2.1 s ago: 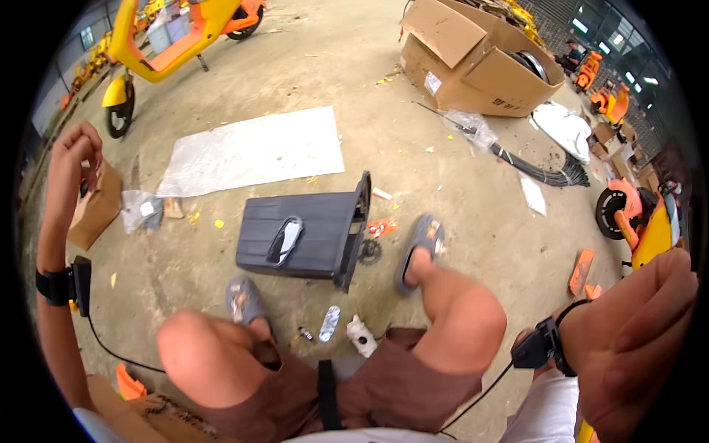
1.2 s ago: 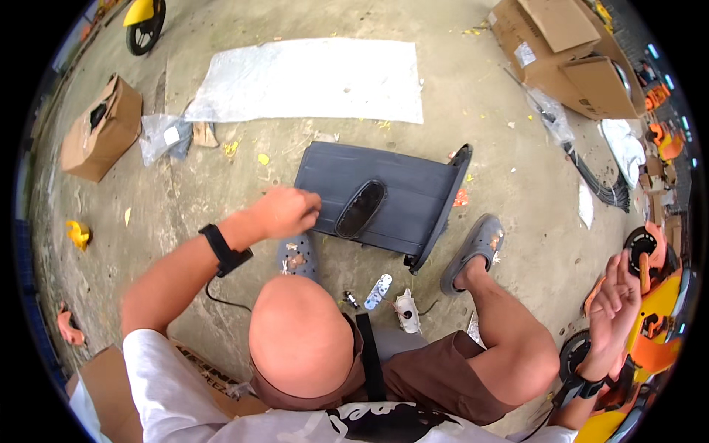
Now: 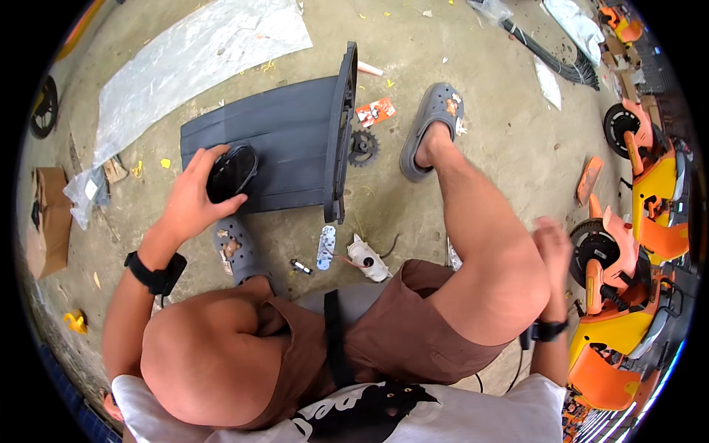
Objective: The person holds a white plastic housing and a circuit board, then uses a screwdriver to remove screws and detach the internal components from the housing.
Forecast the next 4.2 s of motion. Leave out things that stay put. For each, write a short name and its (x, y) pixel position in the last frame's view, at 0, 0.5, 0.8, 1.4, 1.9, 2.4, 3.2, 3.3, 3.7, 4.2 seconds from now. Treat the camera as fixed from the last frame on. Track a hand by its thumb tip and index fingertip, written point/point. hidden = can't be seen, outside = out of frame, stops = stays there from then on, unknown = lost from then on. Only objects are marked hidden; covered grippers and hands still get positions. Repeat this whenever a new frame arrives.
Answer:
black glossy oval cover: (232, 174) (174, 162) (173, 167) (228, 149) (240, 153) stops
white oval plastic housing: (367, 259) (367, 259) (367, 259) (367, 259) (366, 259) (416, 244) (640, 223) (671, 226) hidden hidden
white and blue circuit board: (326, 247) (326, 247) (326, 247) (326, 247) (326, 247) (363, 260) (600, 181) (651, 162) hidden (430, 354)
black-handled screwdriver: hidden hidden hidden (418, 242) (369, 237) (429, 241) (649, 216) (679, 228) hidden (486, 32)
left hand: (237, 195)/(227, 148) (196, 181)/(178, 139) (179, 156)/(187, 138) (233, 176)/(222, 126) (246, 185)/(234, 125) (232, 184)/(212, 122) unknown
right hand: (542, 227)/(536, 220) (422, 126)/(425, 134) (429, 93)/(417, 106) (461, 212)/(464, 210) (375, 246)/(381, 240) (439, 254)/(441, 248) (641, 205)/(642, 200) (671, 204)/(664, 194) unknown

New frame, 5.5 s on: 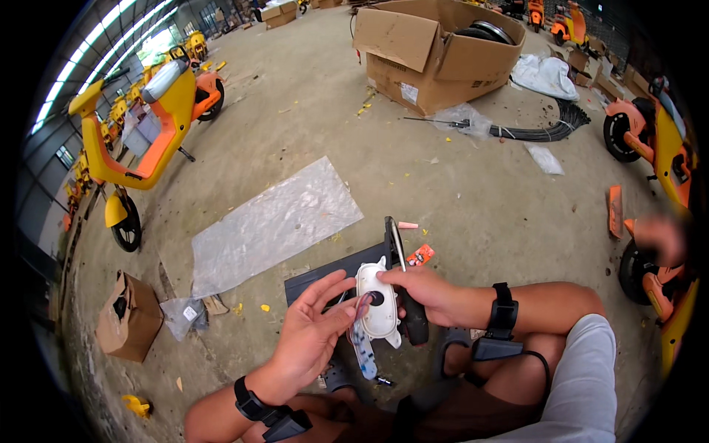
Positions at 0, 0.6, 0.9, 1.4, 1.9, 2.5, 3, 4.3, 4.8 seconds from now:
white oval plastic housing: (377, 300) (367, 286) (369, 302) (342, 307) (335, 304) (304, 268) (308, 268) (346, 306) (349, 297)
white and blue circuit board: (362, 349) (359, 337) (384, 363) (374, 354) (365, 356) (355, 323) (355, 336) (386, 292) (373, 305)
black-handled screwdriver: (407, 284) (407, 267) (399, 276) (401, 277) (419, 253) (394, 299) (395, 313) (419, 260) (407, 276)
left hand: (352, 310)/(342, 273) (346, 299)/(350, 287) (349, 302)/(360, 299) (329, 299)/(345, 297) (314, 290)/(334, 295) (291, 281)/(295, 272) (294, 281)/(297, 273) (339, 293)/(342, 303) (368, 317)/(344, 297)
right hand: (381, 273)/(378, 287) (375, 258)/(371, 263) (378, 259)/(366, 275) (371, 286)/(361, 286) (385, 264)/(386, 247) (384, 327)/(354, 302) (383, 345)/(356, 331) (388, 263)/(387, 265) (376, 283)/(379, 280)

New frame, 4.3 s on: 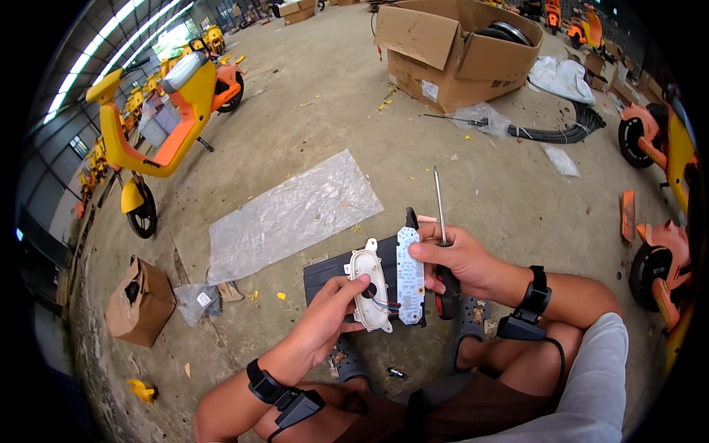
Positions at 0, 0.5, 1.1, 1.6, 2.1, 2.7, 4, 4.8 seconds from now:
white and blue circuit board: (410, 276) (395, 290) (391, 293) (365, 293) (363, 295) (358, 291) (337, 291) (334, 289)
black-handled screwdriver: (444, 244) (431, 261) (429, 263) (434, 256) (427, 269) (430, 263) (442, 254) (444, 252)
left hand: (365, 275)/(366, 286) (393, 299)/(366, 282) (383, 293)/(372, 272) (358, 285)/(369, 287) (355, 283)/(366, 291) (349, 278)/(358, 287) (335, 275)/(339, 289) (327, 278)/(339, 285)
right hand: (415, 245)/(413, 249) (401, 266)/(403, 265) (400, 268)/(399, 267) (409, 249)/(395, 256) (401, 285)/(388, 278) (402, 274)/(392, 272) (413, 261)/(402, 259) (415, 258)/(405, 258)

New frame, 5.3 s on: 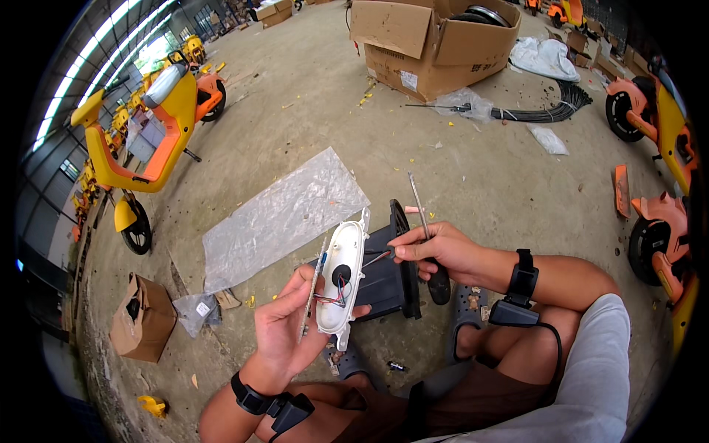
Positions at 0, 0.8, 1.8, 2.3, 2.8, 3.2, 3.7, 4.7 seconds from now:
white oval plastic housing: (342, 277) (364, 287) (347, 279) (345, 279) (349, 275) (356, 274) (357, 285) (350, 289)
white and blue circuit board: (315, 285) (338, 293) (321, 289) (320, 287) (321, 279) (332, 282) (342, 292) (341, 291)
black-handled screwdriver: (429, 241) (407, 261) (423, 248) (427, 242) (428, 241) (430, 236) (429, 238) (423, 246)
left hand: (303, 279)/(317, 285) (330, 284)/(338, 294) (306, 278)/(325, 271) (304, 278)/(323, 270) (311, 271)/(319, 251) (322, 275)/(342, 255) (330, 284)/(344, 272) (339, 280)/(353, 269)
right hand: (398, 251)/(391, 250) (376, 281)/(369, 281) (391, 261)/(390, 268) (395, 253)/(393, 258) (398, 250)/(393, 255) (399, 244)/(396, 250) (399, 247)/(397, 253) (393, 253)/(392, 258)

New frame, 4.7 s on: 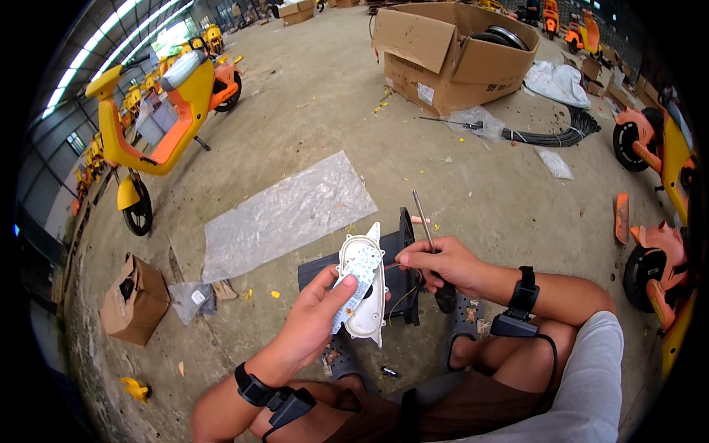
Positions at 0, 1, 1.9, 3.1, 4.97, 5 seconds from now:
white oval plastic housing: (362, 287) (380, 286) (358, 287) (383, 292) (393, 301) (393, 301)
white and blue circuit board: (353, 288) (382, 306) (349, 290) (383, 292) (393, 302) (393, 301)
black-handled screwdriver: (433, 253) (429, 268) (421, 270) (422, 275) (425, 268) (426, 268)
left hand: (353, 277)/(365, 268) (389, 313)/(388, 284) (341, 281)/(365, 263) (369, 286)/(393, 271) (396, 325)/(398, 288) (396, 324)/(398, 288)
right hand: (404, 256)/(401, 262) (400, 289)/(398, 280) (393, 283)/(373, 277) (400, 288)/(386, 290) (397, 281)/(406, 285) (398, 280)/(406, 285)

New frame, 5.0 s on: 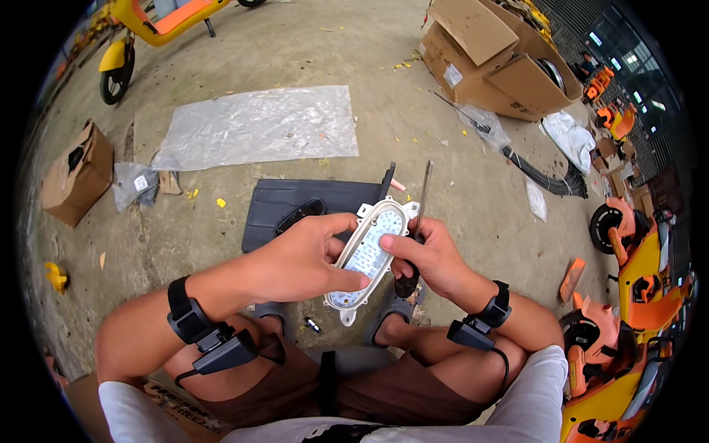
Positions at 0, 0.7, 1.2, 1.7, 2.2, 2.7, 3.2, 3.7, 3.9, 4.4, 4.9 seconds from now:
white oval plastic housing: (369, 255) (367, 254) (374, 251) (377, 235) (395, 232) (394, 235) (393, 238) (387, 234) (384, 226) (382, 215) (380, 211)
white and blue circuit board: (369, 256) (367, 255) (373, 253) (376, 236) (395, 232) (394, 235) (393, 239) (387, 235) (386, 227) (389, 217) (394, 216)
black-handled screwdriver: (417, 234) (420, 232) (424, 229) (424, 228) (436, 230) (435, 233) (435, 229) (440, 225) (451, 222) (423, 227) (434, 227)
left hand: (368, 283)/(379, 242) (377, 250)/(378, 248) (380, 250)/(383, 243) (387, 229)/(384, 226) (400, 234)/(401, 223) (392, 251)/(399, 228) (391, 263)/(403, 232) (390, 258)/(394, 224) (384, 251)/(392, 213) (374, 249)/(384, 203) (368, 241)/(379, 197)
right hand: (384, 233)/(385, 243) (389, 226)/(386, 239) (392, 221)/(388, 233) (391, 224)/(387, 225) (401, 238)/(397, 222) (403, 239)/(393, 223) (397, 237)/(391, 231) (405, 219)/(407, 201) (408, 222)/(417, 190) (385, 234)/(403, 189) (397, 230)/(402, 194)

